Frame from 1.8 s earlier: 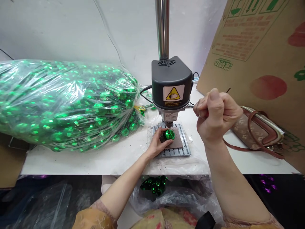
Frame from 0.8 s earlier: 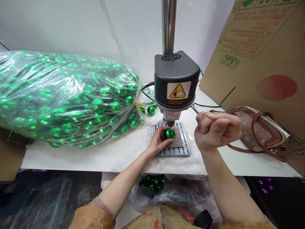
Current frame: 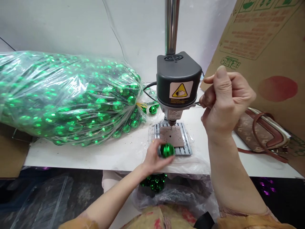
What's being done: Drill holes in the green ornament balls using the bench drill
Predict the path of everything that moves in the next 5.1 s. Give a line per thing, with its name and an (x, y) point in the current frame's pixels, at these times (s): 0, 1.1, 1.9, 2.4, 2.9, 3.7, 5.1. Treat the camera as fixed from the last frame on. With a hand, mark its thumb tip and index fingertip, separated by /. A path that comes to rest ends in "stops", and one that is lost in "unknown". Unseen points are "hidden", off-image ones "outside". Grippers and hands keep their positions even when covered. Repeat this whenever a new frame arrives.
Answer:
drill press feed lever: (202, 103) (202, 102) (204, 104) (202, 105) (201, 110) (201, 110) (201, 103)
shiny green ornament ball: (153, 110) (156, 111) (171, 134) (172, 134) (172, 134) (172, 134) hidden
left hand: (174, 157)/(168, 145) (161, 109)/(157, 108) (174, 139)/(169, 127) (177, 138)/(169, 129) (176, 138)/(170, 129) (177, 138)/(169, 129) (155, 111)/(153, 109)
right hand: (218, 67)/(206, 84) (217, 75)/(204, 89) (219, 77)/(206, 90) (219, 85)/(205, 96) (223, 109)/(209, 108) (225, 105)/(209, 107) (218, 76)/(205, 88)

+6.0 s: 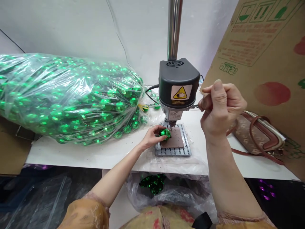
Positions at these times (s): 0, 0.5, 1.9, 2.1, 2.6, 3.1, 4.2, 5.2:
drill press feed lever: (201, 106) (202, 105) (197, 111) (197, 112) (200, 105) (201, 105) (199, 104) (202, 106)
shiny green ornament ball: hidden hidden hidden hidden hidden hidden (156, 109) (170, 133)
left hand: (168, 136)/(166, 129) (173, 138)/(170, 129) (176, 139)/(170, 129) (176, 139)/(171, 129) (174, 142)/(166, 135) (163, 169)/(161, 161) (160, 111)/(161, 107) (172, 135)/(168, 128)
right hand: (217, 81)/(202, 94) (217, 84)/(204, 94) (217, 118)/(206, 114) (215, 121)/(206, 117) (215, 76)/(205, 89) (214, 80)/(204, 92) (213, 84)/(203, 94) (218, 86)/(204, 96)

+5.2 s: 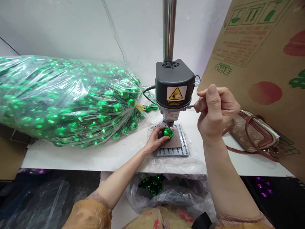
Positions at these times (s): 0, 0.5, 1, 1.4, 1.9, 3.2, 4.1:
drill press feed lever: (197, 106) (196, 107) (194, 110) (193, 114) (196, 100) stops
shiny green ornament ball: (168, 133) (169, 134) (169, 134) (170, 135) (164, 139) hidden hidden
shiny green ornament ball: hidden hidden hidden hidden hidden (153, 113) (166, 133)
left hand: (170, 136)/(166, 128) (172, 139)/(169, 130) (172, 140)/(169, 130) (172, 140)/(169, 129) (168, 144)/(163, 135) (153, 114)/(153, 111) (170, 139)/(166, 127)
right hand: (211, 87)/(199, 97) (210, 90)/(199, 98) (212, 109)/(200, 111) (208, 122)/(199, 118) (202, 65)/(196, 80) (204, 71)/(195, 82) (205, 69)/(197, 84)

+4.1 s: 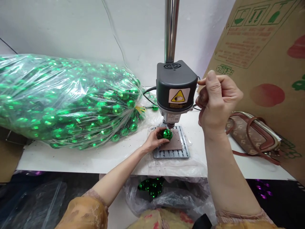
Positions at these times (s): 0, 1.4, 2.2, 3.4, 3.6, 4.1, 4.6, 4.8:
drill press feed lever: (199, 102) (195, 113) (199, 104) (197, 106) stops
shiny green ornament ball: (167, 134) (170, 136) (165, 142) hidden hidden hidden hidden hidden
shiny green ornament ball: hidden hidden hidden (152, 111) (152, 117) (164, 131) (169, 134) (170, 136)
left hand: (170, 140)/(167, 129) (174, 143)/(169, 132) (171, 148)/(164, 138) (153, 112)/(154, 107) (150, 114)/(149, 111) (164, 131)/(159, 127) (171, 139)/(167, 130) (172, 143)/(169, 131)
right hand: (209, 71)/(200, 86) (216, 120)/(204, 120) (210, 72)/(201, 86) (211, 79)/(201, 90) (212, 79)/(202, 91) (212, 82)/(202, 93) stops

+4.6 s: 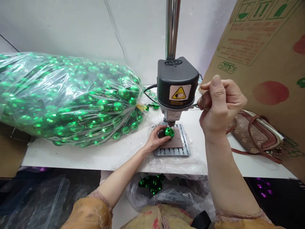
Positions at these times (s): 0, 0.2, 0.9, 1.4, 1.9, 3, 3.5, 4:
drill press feed lever: (200, 104) (199, 104) (196, 110) (195, 112) (199, 105) (198, 104) (196, 103) (196, 102)
left hand: (171, 137)/(167, 128) (173, 141)/(169, 129) (173, 141)/(169, 129) (173, 140)/(170, 129) (171, 140)/(166, 131) (139, 127)/(141, 120) unknown
right hand: (214, 77)/(202, 91) (215, 77)/(202, 91) (220, 109)/(206, 110) (217, 120)/(206, 117) (217, 76)/(204, 89) (215, 79)/(203, 91) stops

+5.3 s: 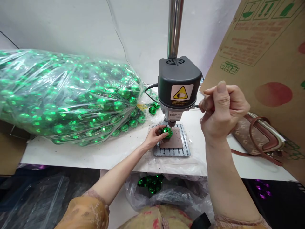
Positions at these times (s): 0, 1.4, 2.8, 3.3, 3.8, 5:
shiny green ornament ball: (167, 133) (170, 134) (161, 179) hidden hidden hidden
shiny green ornament ball: (152, 110) (152, 110) (152, 110) (152, 110) (152, 111) (171, 134)
left hand: (169, 133)/(167, 127) (173, 138)/(170, 130) (165, 189)/(170, 182) (155, 122)/(160, 120) (157, 110)/(156, 108) (174, 137)/(171, 129)
right hand: (220, 83)/(205, 96) (220, 110)/(206, 112) (215, 71)/(205, 85) (216, 72)/(206, 86) (215, 74)/(204, 86) (216, 76)/(205, 88)

